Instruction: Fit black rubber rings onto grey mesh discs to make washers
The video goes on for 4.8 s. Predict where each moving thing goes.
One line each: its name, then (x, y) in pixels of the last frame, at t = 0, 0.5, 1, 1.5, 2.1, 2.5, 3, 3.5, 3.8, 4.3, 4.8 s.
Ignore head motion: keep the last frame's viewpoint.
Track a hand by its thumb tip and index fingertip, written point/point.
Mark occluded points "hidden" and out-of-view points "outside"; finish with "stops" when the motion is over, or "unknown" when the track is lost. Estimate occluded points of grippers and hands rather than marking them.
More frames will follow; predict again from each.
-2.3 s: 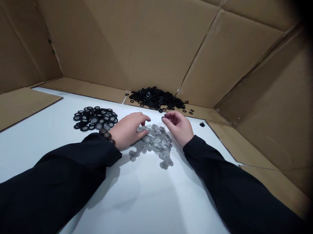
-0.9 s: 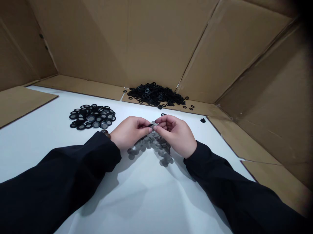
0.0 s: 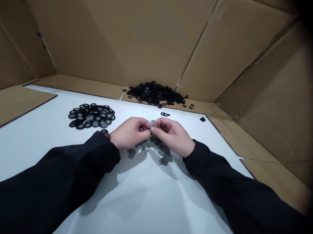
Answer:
black rubber ring: (150, 128) (151, 124) (151, 124) (152, 124) (152, 122) (151, 124) (152, 122) (152, 122) (151, 119) (151, 122) (152, 121)
grey mesh disc: (152, 127) (151, 126) (151, 126) (152, 126) (152, 124) (152, 125) (152, 124) (152, 123) (151, 120) (151, 124) (152, 123)
left hand: (151, 133)/(152, 135) (152, 127)/(151, 129) (152, 128)/(152, 130) (154, 130)/(153, 131) (151, 124)/(151, 128) (153, 125)/(152, 129) (153, 124)/(152, 129) (154, 120)/(152, 125) (154, 118)/(152, 122) (153, 123)/(151, 128) (154, 120)/(153, 125)
right hand: (151, 130)/(154, 131) (153, 124)/(155, 129) (152, 123)/(153, 129) (153, 124)/(155, 130) (153, 123)/(156, 129) (153, 123)/(155, 128) (154, 123)/(155, 127) (155, 124)/(156, 127) (154, 121)/(154, 125) (153, 126)/(154, 129) (154, 125)/(155, 128)

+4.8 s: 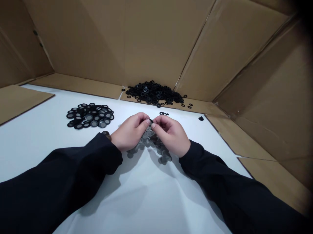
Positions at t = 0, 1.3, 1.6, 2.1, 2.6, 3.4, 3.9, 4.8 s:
left hand: (153, 120)/(152, 125) (156, 121)/(154, 126) (153, 130)/(150, 133) (154, 119)/(152, 124) (154, 125)/(151, 128) (154, 128)/(152, 131) (154, 122)/(150, 129) (153, 122)/(151, 128)

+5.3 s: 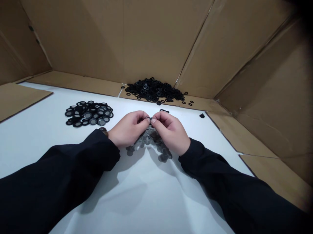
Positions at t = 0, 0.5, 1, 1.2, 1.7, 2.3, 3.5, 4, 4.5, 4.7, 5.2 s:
black rubber ring: (149, 120) (149, 117) (149, 122) (149, 121) (148, 121) (149, 119) (149, 122) (152, 125) (145, 126) (143, 129) (143, 126)
grey mesh disc: (149, 120) (149, 118) (149, 123) (149, 122) (148, 122) (149, 120) (149, 123) (151, 126) (144, 127) (143, 129) (142, 126)
left hand: (152, 120)/(150, 126) (153, 116)/(152, 121) (152, 125)/(152, 127) (152, 122)/(150, 125) (153, 123)/(150, 126) (153, 121)/(149, 124) (153, 124)/(151, 127) (154, 125)/(152, 130) (148, 128)/(146, 131) (146, 129)/(142, 132) (147, 127)/(146, 130)
right hand: (152, 121)/(154, 125) (150, 122)/(152, 122) (152, 124)/(153, 127) (152, 123)/(152, 128) (152, 122)/(153, 125) (152, 120)/(152, 123) (152, 121)/(152, 125) (151, 128)/(150, 121) (146, 130)/(144, 122) (147, 133)/(138, 124) (148, 131)/(140, 121)

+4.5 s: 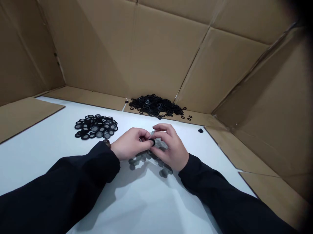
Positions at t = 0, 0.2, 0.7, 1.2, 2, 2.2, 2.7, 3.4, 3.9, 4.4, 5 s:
black rubber ring: (166, 128) (166, 128) (166, 128) (166, 128) (166, 128) (166, 129) (156, 137) (150, 140) (152, 139) (155, 139) (155, 140)
left hand: (155, 144)/(153, 146) (153, 145)/(150, 147) (154, 143)/(153, 146) (154, 144)/(152, 147) (118, 122)/(117, 123) (114, 122)/(112, 125) (151, 137)/(153, 134) (151, 137)/(149, 141) (153, 137)/(151, 140) (155, 137)/(153, 140) (154, 142)/(153, 144)
right hand: (153, 145)/(151, 138) (154, 148)/(146, 140) (155, 147)/(148, 137) (154, 147)/(147, 137) (166, 128)/(164, 122) (165, 129)/(163, 128) (156, 139)/(157, 136) (156, 143)/(157, 141) (158, 136)/(156, 137) (157, 139)/(156, 137) (155, 139)/(154, 140)

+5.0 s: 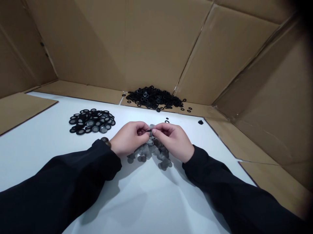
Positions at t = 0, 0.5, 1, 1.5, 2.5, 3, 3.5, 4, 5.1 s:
black rubber ring: (149, 131) (151, 129) (151, 126) (152, 130) (152, 129) (152, 131) (152, 129) (152, 128) (154, 135)
left hand: (151, 135)/(151, 137) (152, 131)/(150, 136) (153, 126)/(151, 129) (153, 131)/(152, 136) (154, 130)/(152, 135) (154, 133)/(153, 136) (156, 129)/(152, 133) (155, 129)/(153, 132) (157, 136)/(154, 140)
right hand: (153, 132)/(152, 132) (154, 129)/(156, 134) (153, 128)/(153, 132) (155, 132)/(156, 134) (155, 130)/(156, 135) (154, 131)/(155, 135) (155, 131)/(155, 134) (155, 132)/(156, 136) (154, 141)/(153, 130)

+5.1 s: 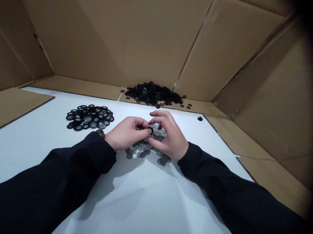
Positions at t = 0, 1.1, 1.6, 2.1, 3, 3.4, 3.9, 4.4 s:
black rubber ring: (150, 131) (150, 132) (116, 108) hidden hidden hidden hidden hidden
grey mesh disc: (150, 131) (150, 132) (115, 109) hidden hidden hidden hidden hidden
black rubber ring: (166, 118) (166, 118) (166, 118) (164, 123) (143, 127) (144, 128) stops
left hand: (152, 132)/(150, 136) (153, 133)/(151, 137) (118, 110)/(120, 108) unknown
right hand: (150, 136)/(149, 125) (151, 137)/(147, 128) (168, 122)/(166, 118) (165, 123)/(166, 122) (155, 136)/(153, 136) (153, 131)/(152, 130) (151, 129)/(152, 127) (151, 128)/(149, 127)

